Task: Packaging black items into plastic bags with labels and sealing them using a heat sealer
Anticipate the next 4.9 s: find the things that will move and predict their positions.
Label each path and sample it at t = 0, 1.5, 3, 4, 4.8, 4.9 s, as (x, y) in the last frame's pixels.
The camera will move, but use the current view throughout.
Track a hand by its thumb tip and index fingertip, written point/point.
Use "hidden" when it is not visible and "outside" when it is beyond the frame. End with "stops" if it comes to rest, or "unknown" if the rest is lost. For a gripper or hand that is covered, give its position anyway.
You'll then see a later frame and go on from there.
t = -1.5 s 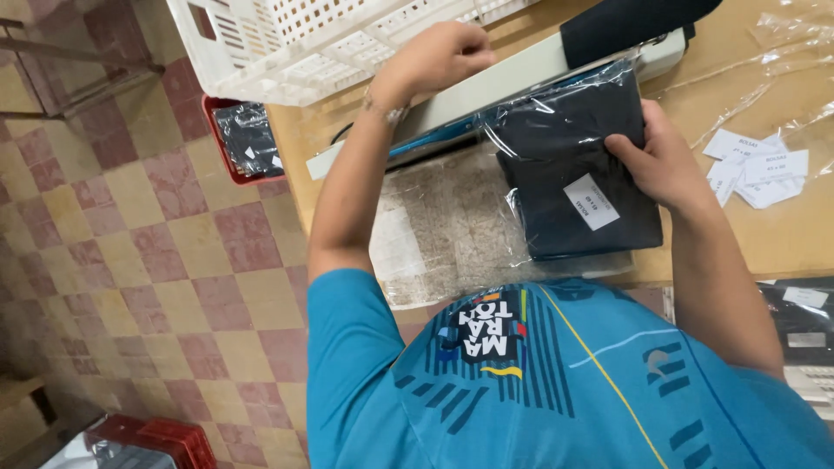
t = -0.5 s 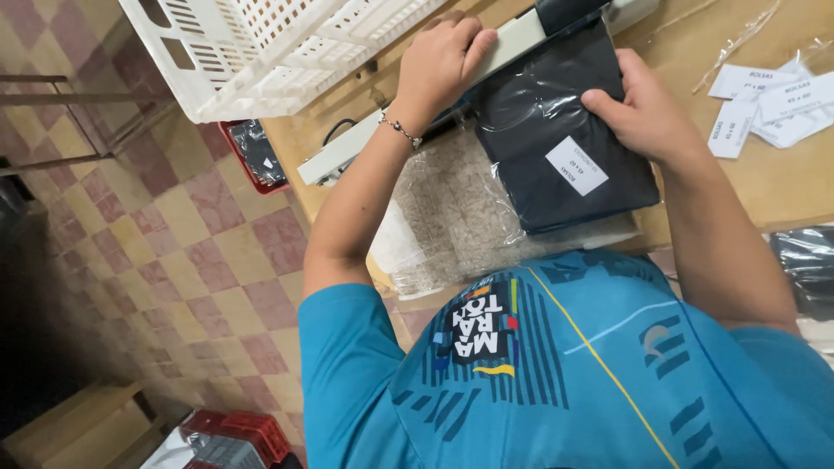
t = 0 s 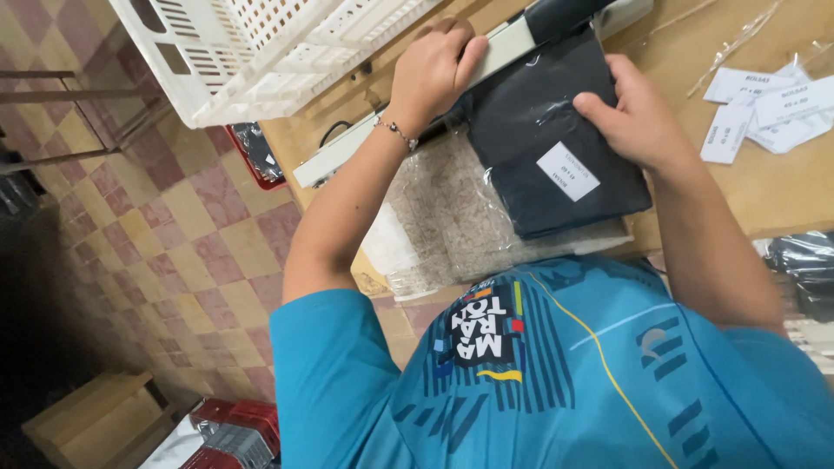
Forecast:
black folded item in clear bag: (555, 138) (554, 141) (561, 147) (589, 192) (551, 246) (542, 244)
heat sealer with black-handled lever: (476, 68) (466, 71) (475, 72) (461, 80) (442, 89) (442, 89)
left hand: (483, 40)/(469, 52) (471, 36)/(461, 43) (480, 36)/(468, 35) (480, 35)/(457, 32) (472, 187)/(474, 189) (463, 181)/(466, 182)
right hand: (580, 95)/(586, 70) (568, 113)/(582, 73) (580, 113)/(572, 84) (629, 168)/(629, 117) (599, 227)/(612, 193) (585, 205)/(617, 166)

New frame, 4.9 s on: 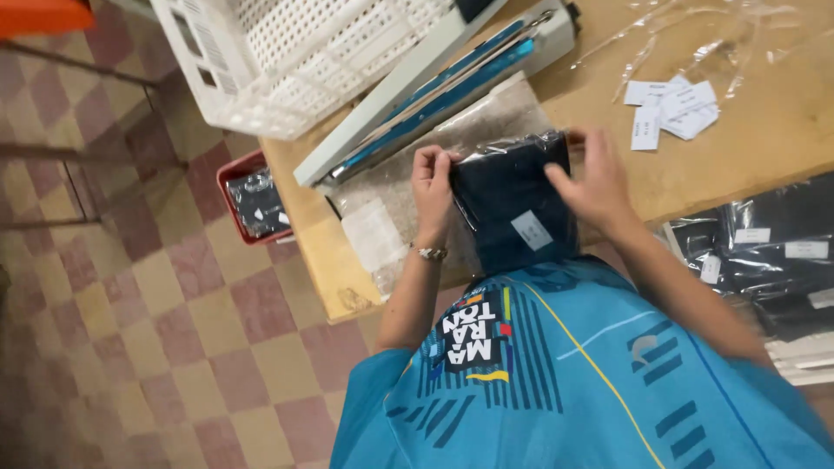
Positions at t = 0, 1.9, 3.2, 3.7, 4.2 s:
black folded item in clear bag: (513, 206) (509, 188) (506, 170) (506, 145) (505, 146)
left hand: (444, 152)/(447, 154) (443, 135)/(446, 132) (419, 122)/(425, 124) (427, 121)/(423, 127) (382, 209)/(342, 224)
right hand: (545, 170)/(564, 129) (642, 4)/(658, 9) (537, 103)/(533, 83) (529, 73)/(539, 46) (525, 113)/(540, 79)

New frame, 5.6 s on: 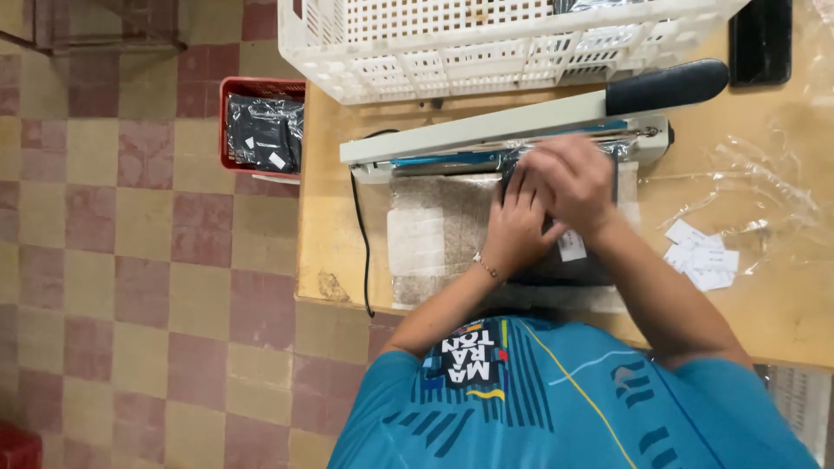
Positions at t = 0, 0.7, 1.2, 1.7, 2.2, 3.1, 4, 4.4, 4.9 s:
black folded item in clear bag: (560, 228) (562, 229) (563, 219) (618, 292) outside hidden hidden hidden hidden
black folded item in clear bag: hidden outside outside outside outside outside outside outside (682, 86)
heat sealer with black-handled lever: (515, 134) (496, 147) (520, 132) stops
left hand: (568, 222)/(548, 174) (562, 215)/(545, 164) (527, 195)/(505, 198) (576, 278)/(571, 275) (599, 310)/(601, 312) (585, 239)/(585, 235) outside outside (569, 61)/(570, 18)
right hand: (539, 156)/(523, 149) (526, 111)/(544, 108) (618, 186)/(658, 167) (633, 308)/(655, 295) outside unknown

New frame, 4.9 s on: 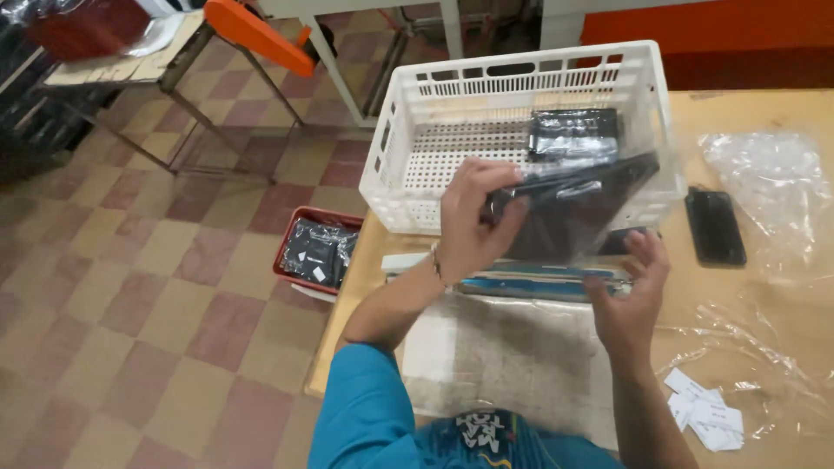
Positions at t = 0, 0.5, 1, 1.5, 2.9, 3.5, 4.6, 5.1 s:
black folded item in clear bag: (571, 208) (512, 389) (528, 380) (519, 373) (519, 382) (519, 391) (512, 398) (512, 383)
small white paper label: hidden hidden hidden (713, 417) (521, 343) (532, 355) (523, 362) (524, 347)
left hand: (525, 198)/(523, 178) (488, 337)/(487, 324) (502, 311)/(504, 306) (490, 293)/(484, 292) (503, 313)/(504, 309) (480, 333)/(474, 328) (473, 318)/(473, 312) (474, 308)/(466, 313)
right hand: (583, 279)/(638, 241) (555, 366)/(556, 346) (641, 399)/(642, 391) (712, 424)/(726, 408) (513, 315)/(523, 324) (592, 346)/(599, 343) (576, 344)/(579, 330) (576, 324)/(578, 329)

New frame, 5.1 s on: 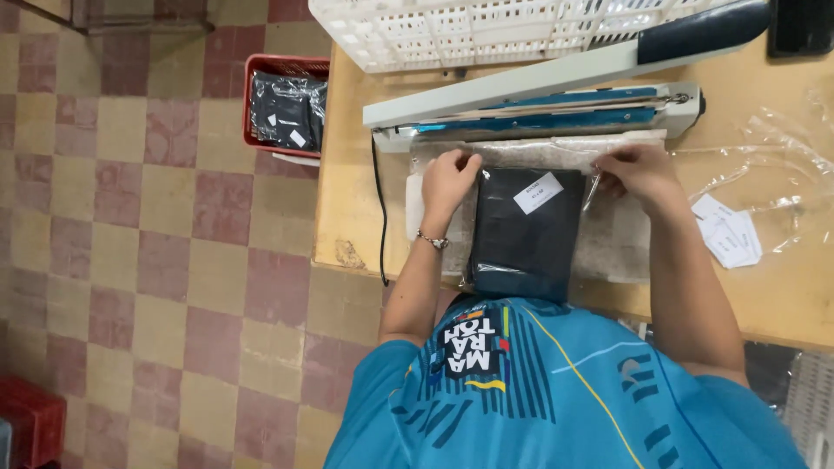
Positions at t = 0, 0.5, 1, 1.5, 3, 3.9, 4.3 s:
black folded item in clear bag: (524, 232) (525, 215) (527, 200) (529, 193) stops
heat sealer with black-handled lever: (537, 94) (537, 94) (537, 94) (537, 94) (524, 106) (530, 112) (533, 112)
small white paper label: (537, 193) (534, 175) (537, 156) (537, 150) (534, 145) (542, 146) (543, 145)
left hand: (480, 157)/(470, 164) (470, 145)/(466, 143) (471, 128)/(466, 133) (478, 137)/(472, 139) (570, 184)/(557, 139) (484, 188)/(473, 193) (487, 186)/(475, 193)
right hand: (598, 160)/(599, 165) (587, 146)/(590, 147) (603, 124)/(606, 122) (598, 118)/(607, 117) (542, 79)/(572, 86) (547, 90)/(571, 93) (545, 88)/(569, 93)

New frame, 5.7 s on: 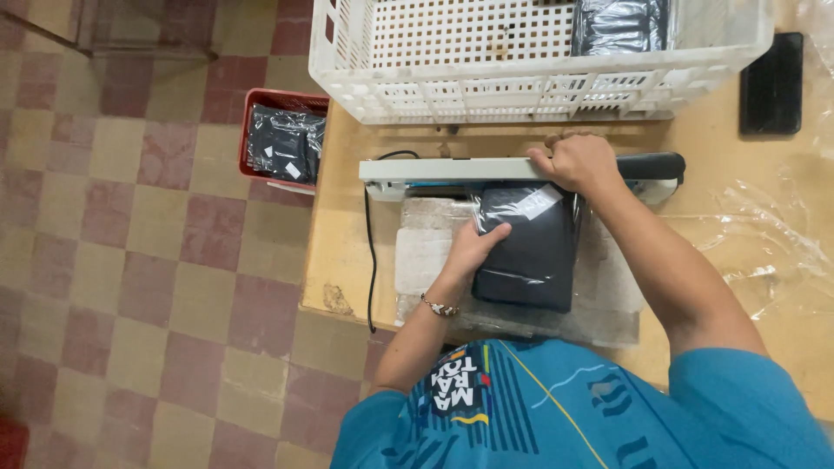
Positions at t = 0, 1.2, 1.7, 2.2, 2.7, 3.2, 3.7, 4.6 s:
black folded item in clear bag: (526, 248) (529, 246) (521, 246) (519, 245) (522, 241) (522, 268) (513, 317) (614, 425)
small white paper label: (538, 202) (540, 198) (535, 198) (532, 199) (538, 198) (535, 236) (520, 292) hidden
left hand: (517, 224)/(505, 221) (525, 228)/(514, 224) (517, 226)/(505, 221) (510, 225)/(501, 218) (514, 228)/(505, 222) (499, 280)/(496, 256) (472, 251)/(480, 253) (612, 440)/(623, 402)
right hand: (534, 151)/(551, 149) (531, 153)/(549, 146) (534, 152)/(551, 147) (533, 151)/(552, 148) (524, 136)/(540, 127) (561, 218)/(573, 206) (576, 236)/(565, 244) (595, 412)/(604, 404)

